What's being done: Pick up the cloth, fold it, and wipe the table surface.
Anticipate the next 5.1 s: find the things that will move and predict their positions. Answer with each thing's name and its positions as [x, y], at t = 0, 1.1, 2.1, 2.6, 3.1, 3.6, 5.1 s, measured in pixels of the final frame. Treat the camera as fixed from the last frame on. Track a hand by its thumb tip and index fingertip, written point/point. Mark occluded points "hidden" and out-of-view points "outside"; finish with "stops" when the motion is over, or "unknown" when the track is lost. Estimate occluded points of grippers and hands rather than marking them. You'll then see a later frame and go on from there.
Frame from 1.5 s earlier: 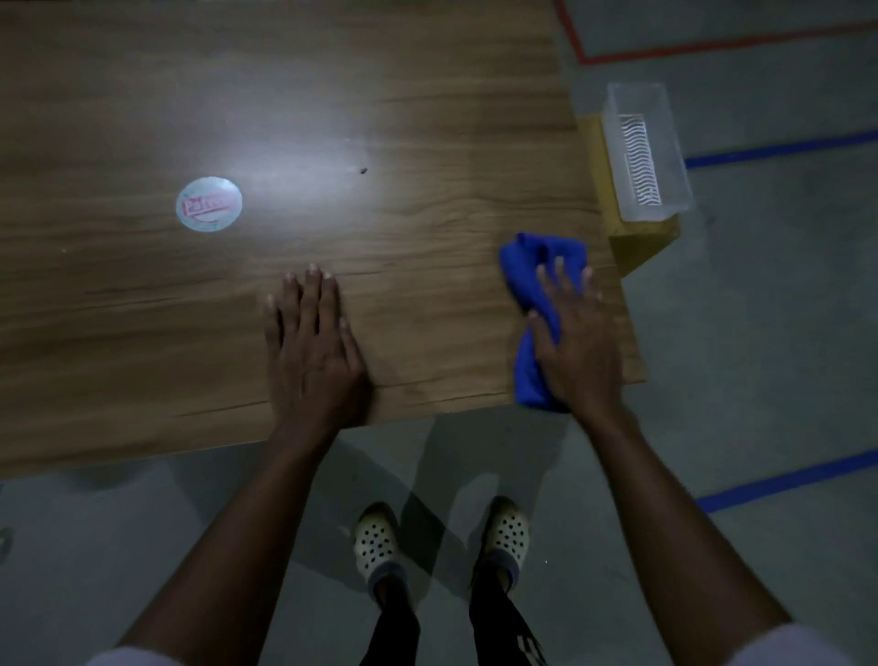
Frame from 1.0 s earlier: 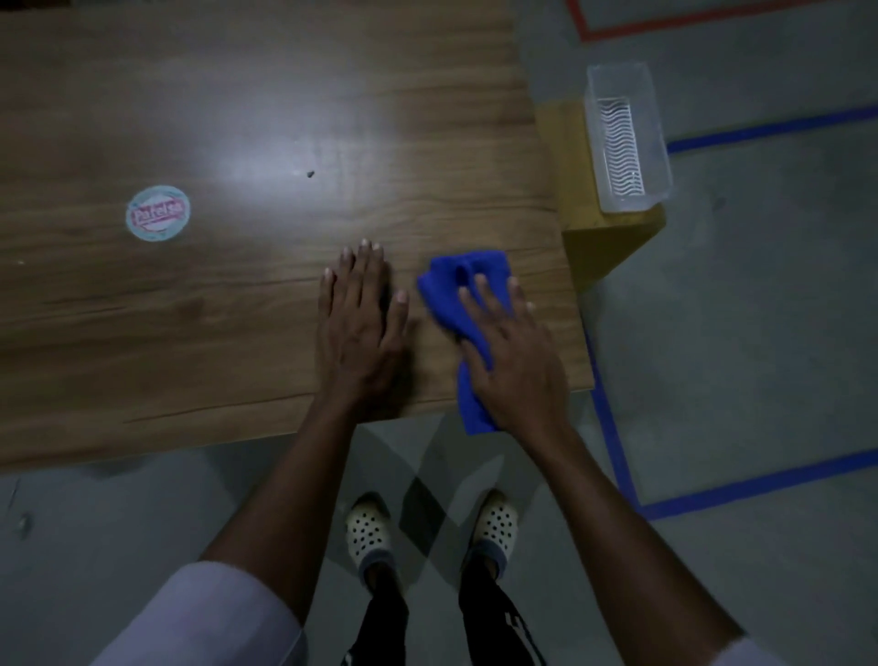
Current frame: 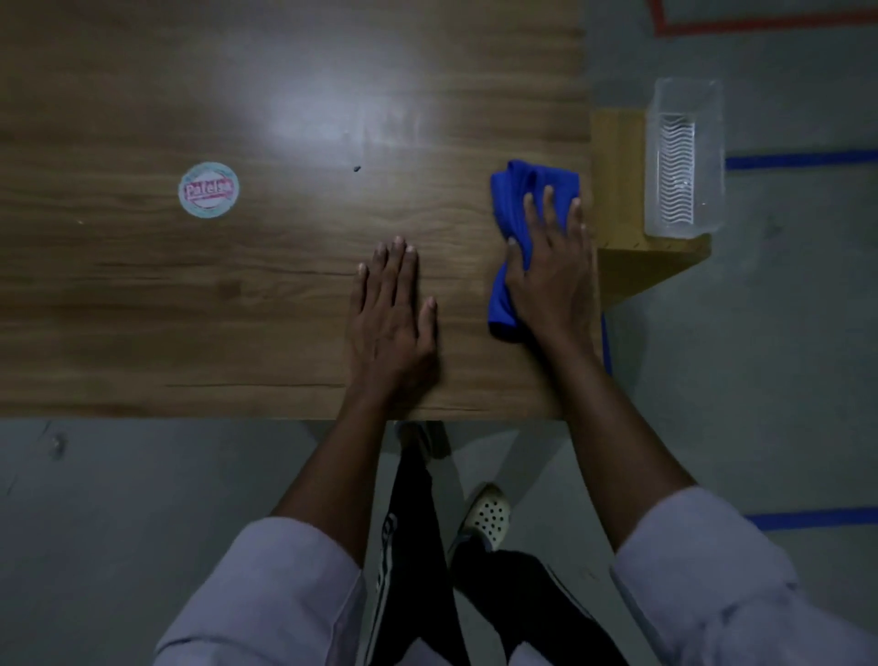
blue cloth: [530, 236] [546, 157] [516, 132] [477, 97] [452, 53] [416, 2] [426, 82]
left hand: [426, 298]/[405, 246] [437, 128]/[420, 88] [433, 88]/[432, 55] [415, 49]/[411, 10] [414, 48]/[403, 4] [410, 53]/[396, 2] [398, 19]/outside
right hand: [515, 243]/[536, 200] [534, 157]/[560, 125] [508, 143]/[523, 97] [471, 111]/[480, 63] [449, 65]/[450, 20] [416, 31]/outside [417, 100]/[413, 51]

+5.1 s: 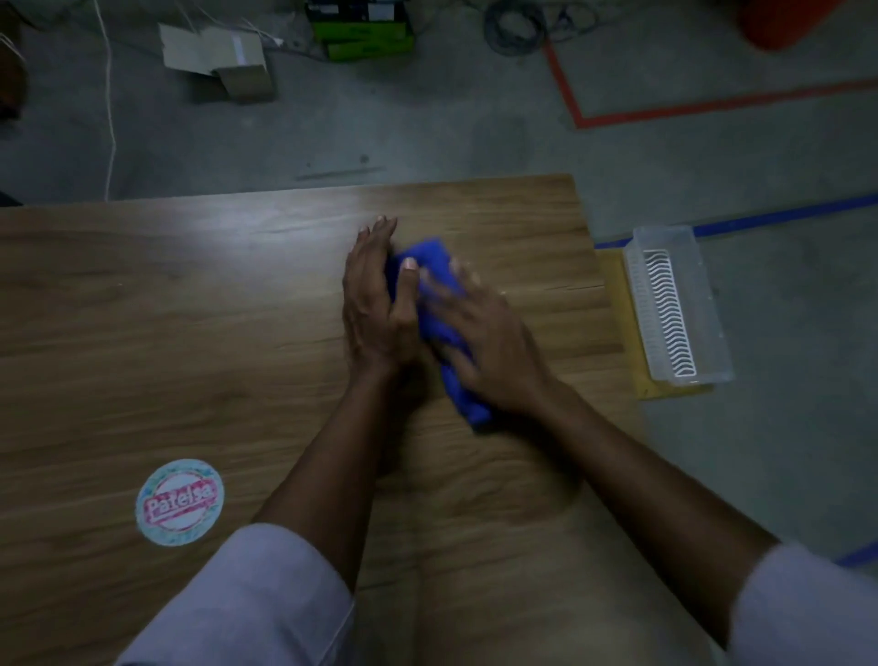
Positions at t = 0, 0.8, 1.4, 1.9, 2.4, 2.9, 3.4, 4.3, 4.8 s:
blue cloth: [442, 319] [480, 341] [511, 395] [503, 513] outside [453, 652] outside [551, 216] [535, 277]
left hand: [404, 263]/[389, 225] [361, 421]/[352, 374] [390, 520]/[325, 461] [398, 585]/[333, 524] [398, 596]/[340, 530] [411, 613]/[359, 545] [456, 662]/[408, 590] [461, 264]/[447, 239] [452, 267]/[437, 239]
right hand: [434, 339]/[421, 286] [472, 351]/[461, 302] [501, 407]/[504, 353] [501, 534]/[491, 472] outside/[442, 660] outside/[441, 611] outside [546, 212]/[551, 175] [564, 289]/[530, 241]

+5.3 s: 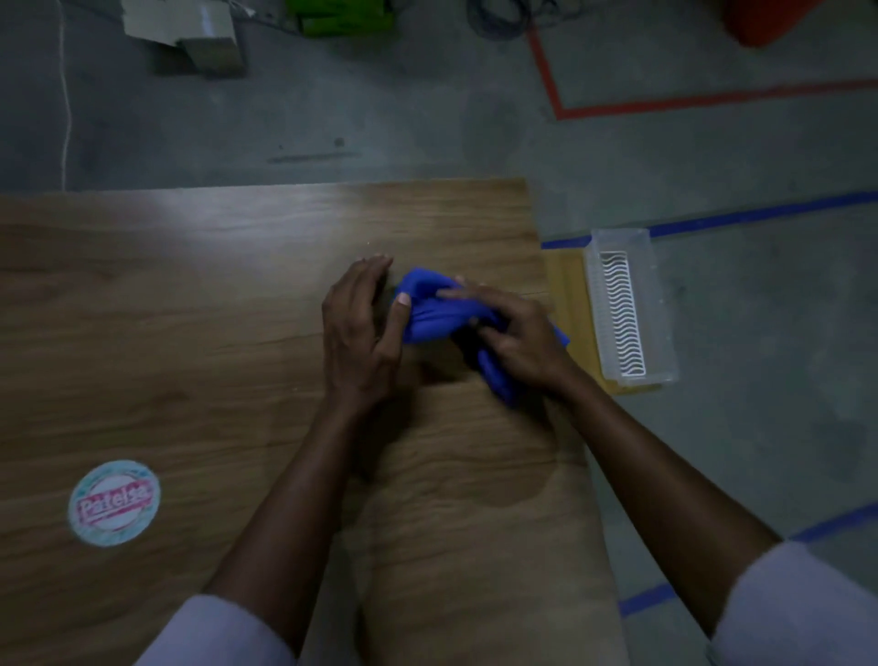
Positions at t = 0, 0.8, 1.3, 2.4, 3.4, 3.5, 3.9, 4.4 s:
blue cloth: [466, 319] [514, 323] [545, 480] outside outside outside outside outside
left hand: [398, 294]/[387, 264] [437, 435]/[411, 381] [443, 540]/[401, 469] outside/[402, 639] outside/[324, 582] [278, 656]/[339, 564] [300, 665]/[359, 571] outside/[416, 632]
right hand: [477, 330]/[443, 294] [506, 332]/[486, 294] [545, 449]/[520, 413] outside [504, 648]/[508, 595] outside/[481, 634] outside outside

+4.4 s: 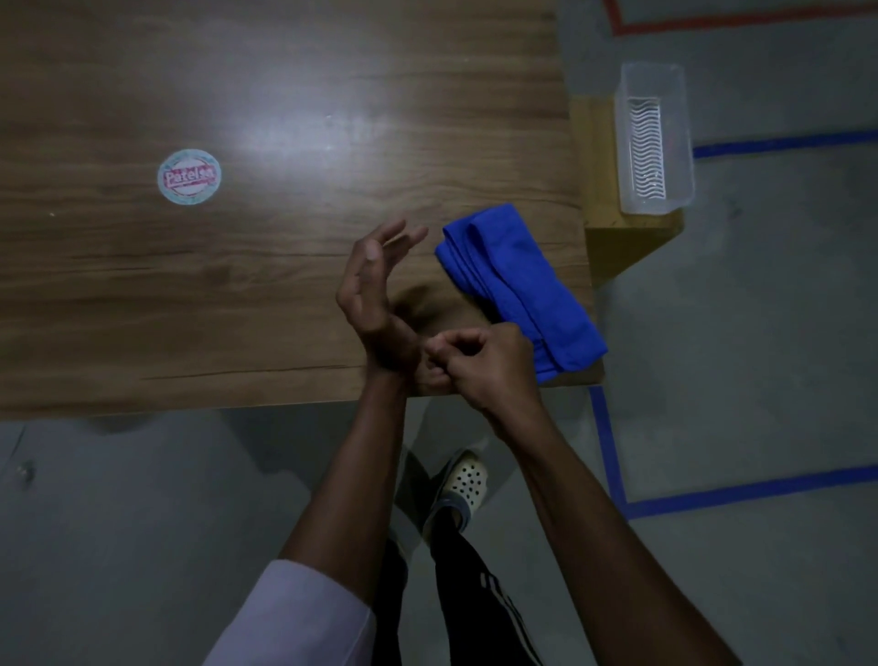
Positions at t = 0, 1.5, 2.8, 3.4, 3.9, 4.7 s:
blue cloth: [520, 291] [520, 291] [451, 345] [460, 274] [390, 349] [451, 207]
left hand: [372, 249]/[404, 233] [452, 322]/[457, 299] [373, 270]/[362, 231] [352, 270]/[347, 239] [317, 237]/[339, 228] [357, 203]/[364, 187]
right hand: [431, 343]/[431, 347] [456, 302]/[458, 296] [469, 381]/[427, 318] [479, 294]/[465, 246] [423, 377]/[364, 369] [477, 246]/[456, 183]

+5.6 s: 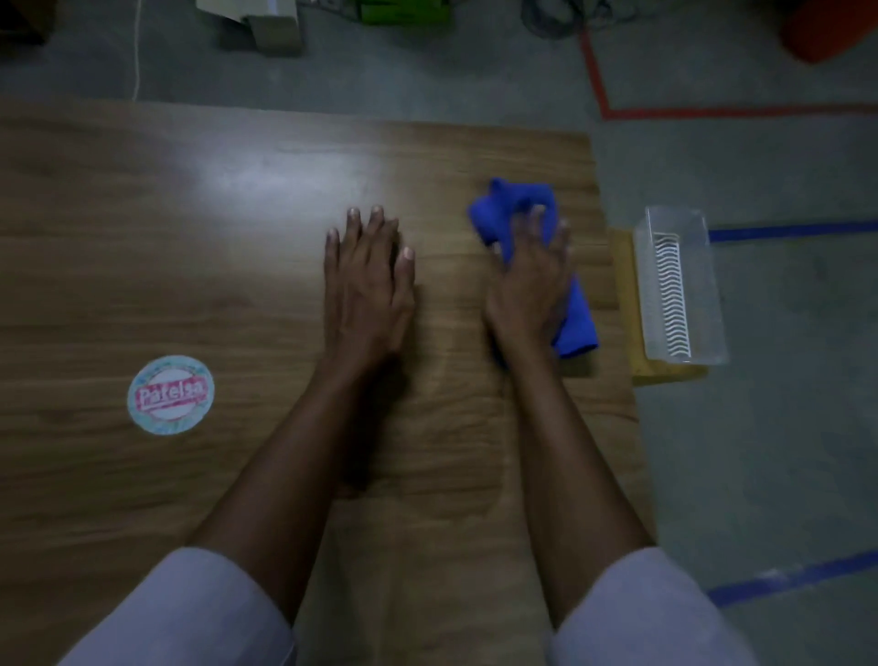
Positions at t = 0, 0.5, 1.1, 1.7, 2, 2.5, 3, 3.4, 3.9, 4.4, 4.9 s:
blue cloth: [531, 261] [438, 194] [449, 175] [455, 261] [483, 231] [471, 375] [462, 589] [496, 524] [541, 601] [490, 533] [461, 410]
left hand: [401, 250]/[387, 219] [380, 218]/[346, 179] [376, 237]/[342, 179] [358, 261]/[353, 192] [354, 260]/[366, 206] [364, 328]/[364, 265] [348, 506]/[338, 448] [347, 568]/[333, 509] [345, 610]/[333, 548] [298, 532]/[291, 466] [306, 457]/[307, 404]
right hand: [498, 245]/[526, 206] [412, 203]/[412, 155] [432, 195]/[414, 139] [462, 295]/[416, 246] [485, 257]/[450, 214] [482, 411]/[435, 362] [484, 639]/[406, 581] [495, 572]/[448, 497] [487, 611]/[518, 537] [457, 539]/[473, 477] [430, 422]/[440, 365]

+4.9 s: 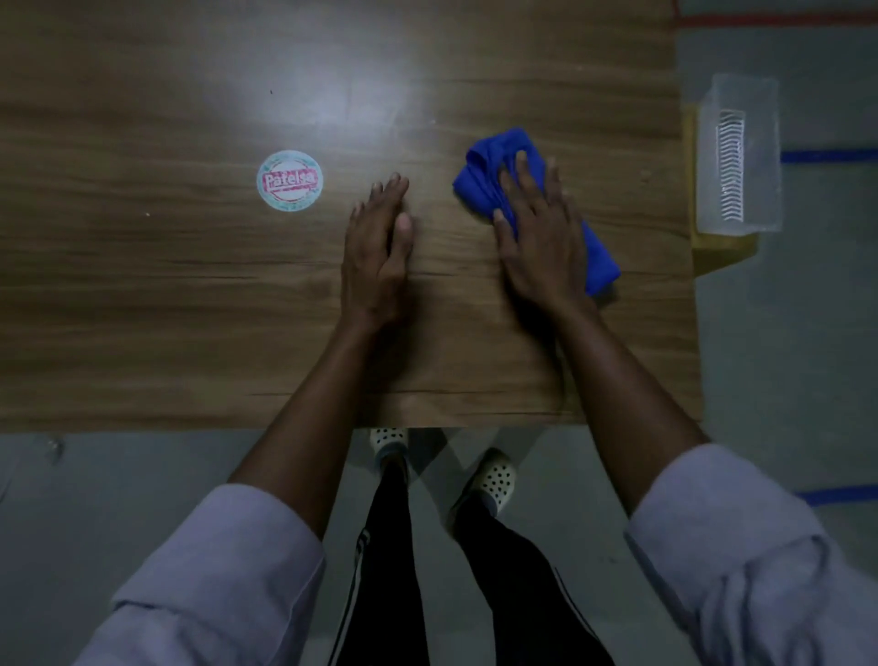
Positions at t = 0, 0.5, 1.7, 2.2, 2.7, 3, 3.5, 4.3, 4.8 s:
blue cloth: [528, 209] [486, 194] [512, 110] [496, 76] [519, 92] [491, 133] [468, 131] [525, 76] [526, 47]
left hand: [403, 217]/[401, 185] [409, 219]/[397, 186] [418, 93]/[391, 52] [418, 93]/[386, 51] [419, 96]/[388, 43] [412, 96]/[382, 46] [418, 95]/[387, 52] [418, 105]/[397, 74] [398, 66]/[394, 15]
right hand: [501, 216]/[512, 169] [462, 208]/[462, 158] [472, 109]/[493, 63] [448, 80]/[478, 31] [476, 82]/[502, 38] [452, 149]/[452, 102] [430, 144]/[428, 109] [490, 70]/[511, 32] [500, 49]/[509, 8]

